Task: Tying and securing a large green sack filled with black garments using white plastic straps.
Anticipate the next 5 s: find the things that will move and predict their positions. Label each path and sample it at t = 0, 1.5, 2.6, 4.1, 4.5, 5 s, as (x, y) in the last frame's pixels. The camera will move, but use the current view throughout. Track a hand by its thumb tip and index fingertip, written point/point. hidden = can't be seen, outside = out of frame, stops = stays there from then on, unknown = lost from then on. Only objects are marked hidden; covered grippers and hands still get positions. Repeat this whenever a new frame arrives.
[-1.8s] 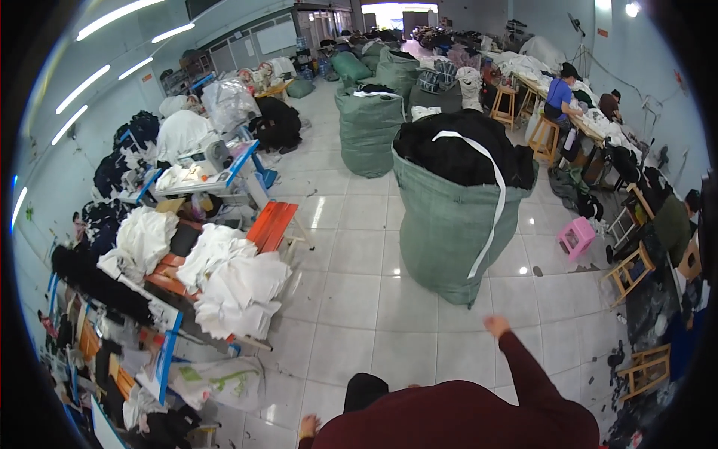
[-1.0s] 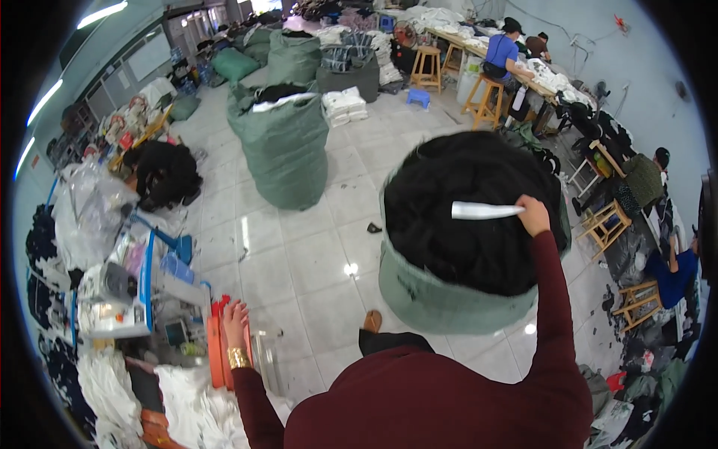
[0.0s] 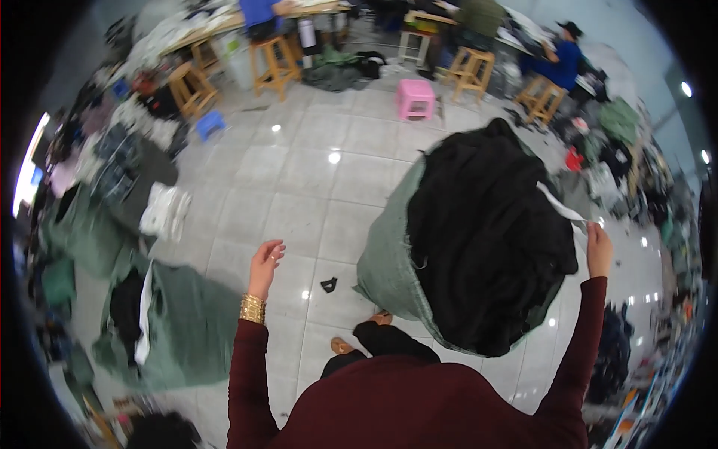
large green sack of black garments: (471, 238) (467, 245) (462, 313) (483, 225) (478, 231) (451, 257)
long white strap: (564, 209) (524, 341) hidden (541, 194) stops
left hand: (276, 249)/(280, 244) (455, 128)/(444, 122) (442, 122)/(439, 127) (501, 147)/(492, 145) (546, 205)/(561, 210) (543, 292)/(545, 299)
right hand: (588, 224)/(588, 222) (546, 325)/(542, 339) (516, 420)/(523, 428) (476, 168)/(483, 177) (552, 258)/(558, 275) (529, 240)/(540, 257)

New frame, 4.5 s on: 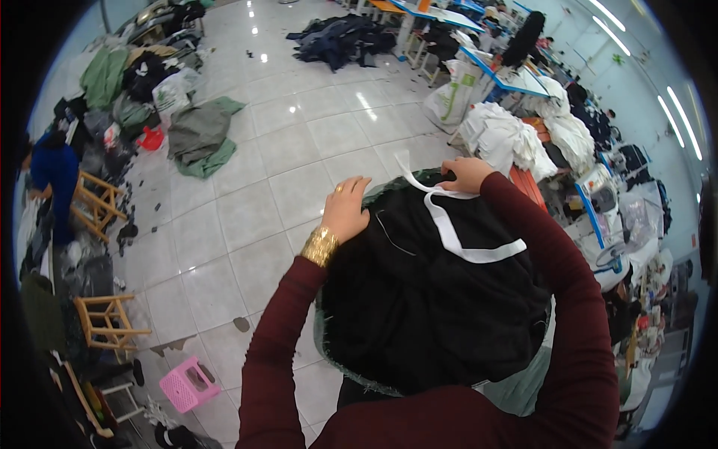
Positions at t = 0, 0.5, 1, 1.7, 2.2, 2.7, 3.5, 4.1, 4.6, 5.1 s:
large green sack of black garments: (435, 286) (434, 288) (426, 303) (432, 292) (424, 295) (426, 287) (427, 277) (436, 287) (424, 284) (463, 296)
long white strap: (449, 233) (449, 233) (449, 233) (450, 255) (485, 276) (471, 288) (510, 286) (436, 280) (547, 266) (639, 274)
left hand: (368, 204)/(369, 177) (445, 178)/(439, 169) (451, 205)/(436, 208) (443, 210)/(425, 213) (437, 185)/(420, 187) (433, 177)/(419, 177) (419, 172)/(405, 176) (434, 208)/(420, 212) (436, 183)/(419, 188) (648, 198)/(649, 195)
right hand: (442, 186)/(448, 171) (456, 231)/(456, 206) (435, 247)/(444, 245) (425, 296)/(427, 272) (481, 380)/(480, 375) (434, 395)/(429, 389) (488, 331)/(497, 327) (402, 306)/(400, 295) (523, 282)/(518, 274) (672, 200)/(668, 169)

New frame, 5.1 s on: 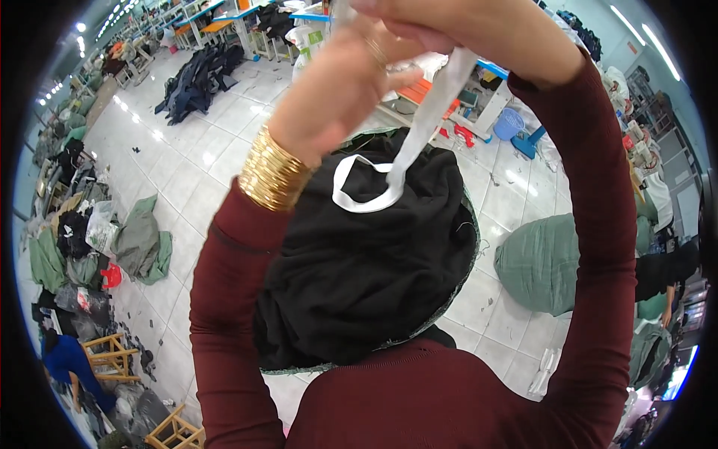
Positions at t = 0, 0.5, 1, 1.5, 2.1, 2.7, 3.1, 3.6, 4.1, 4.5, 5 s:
large green sack of black garments: (361, 253) (361, 253) (361, 253) (361, 253) (361, 253) (361, 253) (334, 262) (324, 261) (326, 265) (327, 264) (318, 263)
long white strap: (415, 140) (379, 34) (326, 101) (359, 212) (352, 212) (370, 174) (309, 215) (211, 243) (295, 201) (243, 272) (224, 261)
left hand: (385, 17)/(419, 9) (172, 64)/(197, 55) (132, 170)/(141, 155) (158, 245)/(157, 242) (158, 247)/(166, 245) (219, 187)/(216, 174) (212, 279)/(211, 282) (231, 268)/(231, 273) (253, 280)/(251, 278) (242, 273)/(240, 272) (220, 265)/(220, 266)
right hand: outside (445, 48)/(447, 63) (567, 96)/(571, 111) (615, 178)/(611, 179) (567, 158)/(572, 159) (345, 145)/(330, 138) (317, 211)/(314, 204) (209, 239)/(219, 237) (236, 264)/(235, 261) (245, 264)/(246, 264) (234, 259)/(231, 254)

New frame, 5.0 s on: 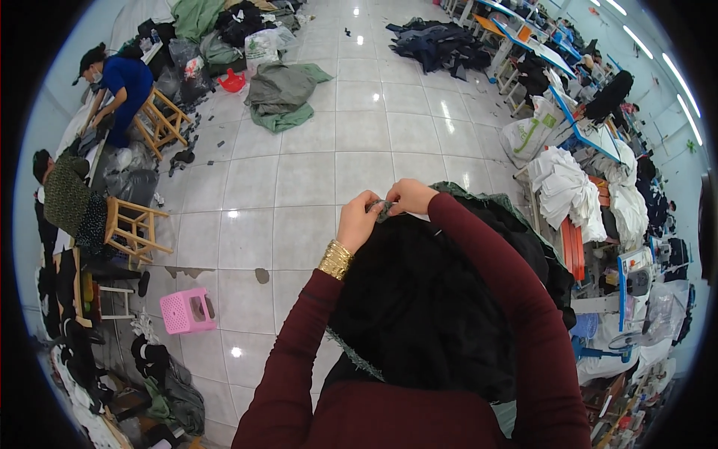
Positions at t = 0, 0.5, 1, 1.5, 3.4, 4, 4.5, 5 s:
long white strap: (384, 207) (404, 215) (432, 187) (404, 214) (406, 235) (409, 228) (426, 251) (430, 245)
left hand: (381, 206)/(377, 206) (403, 228)/(392, 220) (403, 227)/(388, 223) (399, 226)/(392, 220) (401, 231)/(410, 233) (402, 233)/(399, 239) (425, 263)/(418, 265) (393, 232)/(404, 234)
right hand: (392, 214)/(391, 207) (411, 219)/(409, 214) (422, 186)/(425, 187) (410, 221)/(406, 219) (409, 239)/(417, 230) (417, 224)/(422, 219) (418, 240)/(416, 247) (427, 226)/(433, 227)

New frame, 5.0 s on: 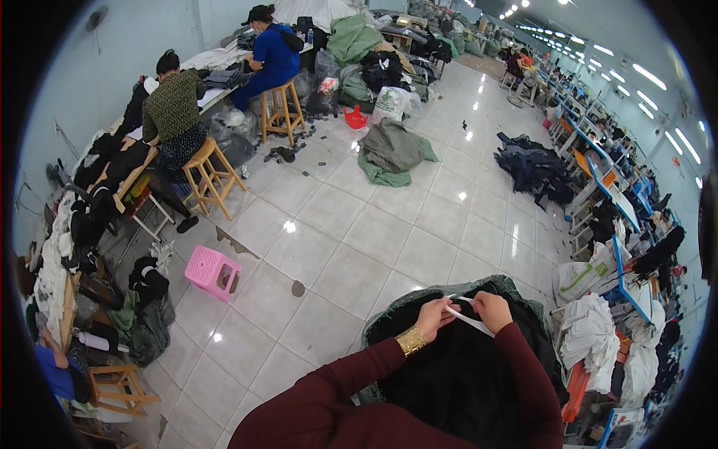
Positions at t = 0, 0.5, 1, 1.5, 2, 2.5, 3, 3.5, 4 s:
long white strap: (469, 319) (466, 334) (455, 337) (457, 334) (461, 346) (459, 341) (466, 340) (453, 333) (458, 334)
left hand: (445, 297)/(453, 303) (455, 303)/(454, 307) (450, 300)/(456, 307) (454, 300)/(457, 307) (439, 305)/(440, 310) (436, 302)/(438, 304) (451, 289)/(451, 297) (444, 307)/(443, 309) (445, 291)/(443, 296)
right hand: (474, 302)/(478, 305) (463, 288)/(460, 301) (464, 302)/(456, 298) (465, 302)/(472, 302) (486, 253)/(483, 269) (475, 243)/(471, 258) (453, 283)/(449, 283) (447, 304)/(450, 301) (452, 300)/(450, 291)

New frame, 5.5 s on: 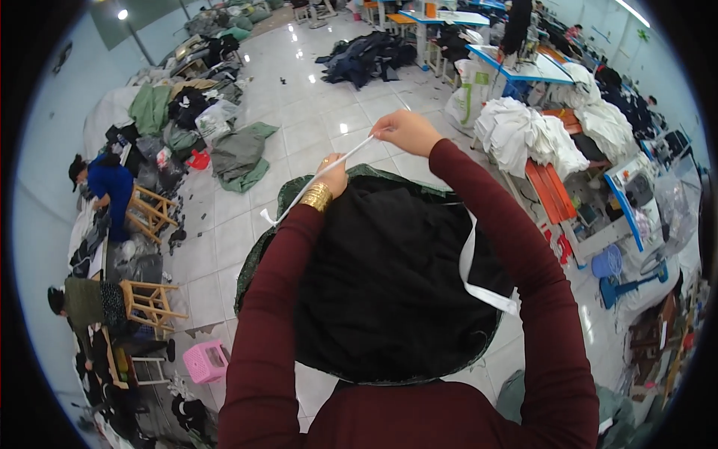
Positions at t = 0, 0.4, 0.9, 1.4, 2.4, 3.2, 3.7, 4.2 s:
long white strap: (467, 241) (432, 196) (346, 176) (404, 172) (354, 176) (351, 179) (338, 176) (346, 172)
left hand: (344, 174)/(345, 155) (358, 194)/(349, 197) (351, 185)/(349, 183) (361, 177)/(360, 174) (352, 185)/(348, 182) (354, 184)/(351, 184) (347, 183)/(352, 186) (334, 168)/(348, 169)
right hand: (376, 134)/(376, 134) (370, 133)/(374, 132) (368, 178)/(369, 174) (367, 153)/(363, 152) (358, 173)/(360, 172) (356, 180)/(361, 181) (346, 178)/(356, 179) (355, 165)/(356, 164)

